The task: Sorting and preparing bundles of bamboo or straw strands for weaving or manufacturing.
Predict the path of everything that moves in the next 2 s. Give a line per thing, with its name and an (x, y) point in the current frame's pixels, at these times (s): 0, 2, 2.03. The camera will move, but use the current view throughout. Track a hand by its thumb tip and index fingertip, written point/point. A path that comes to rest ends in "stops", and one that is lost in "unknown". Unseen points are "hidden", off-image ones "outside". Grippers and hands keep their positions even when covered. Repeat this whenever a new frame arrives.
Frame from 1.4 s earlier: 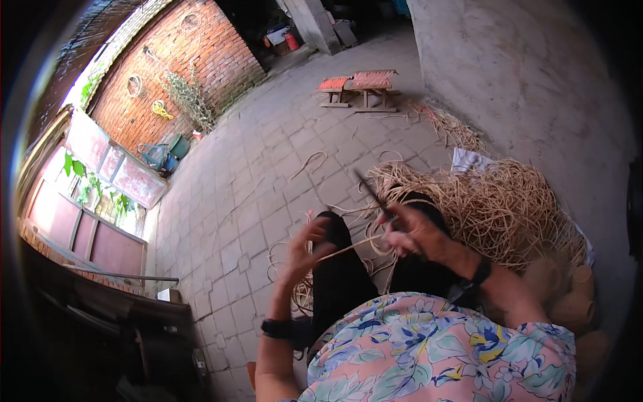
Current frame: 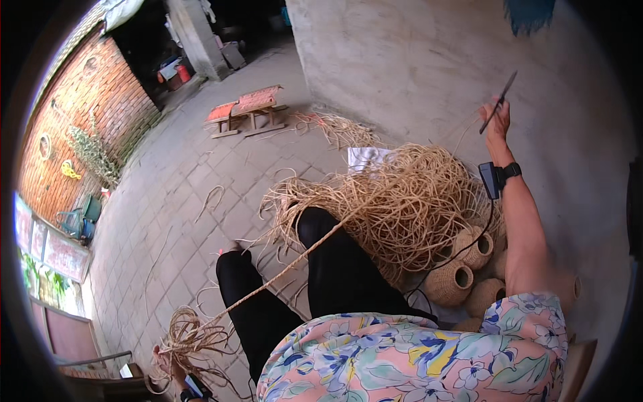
coiled straw rope: (194, 342) (227, 308) (227, 309)
long dark metal blade tool: (498, 102) (405, 145) (395, 156)
left hand: (166, 348)/(164, 346) (206, 307)/(207, 304) (205, 307)/(207, 304)
right hand: (487, 101)/(493, 96) (410, 157)/(410, 149) (398, 168)/(399, 161)

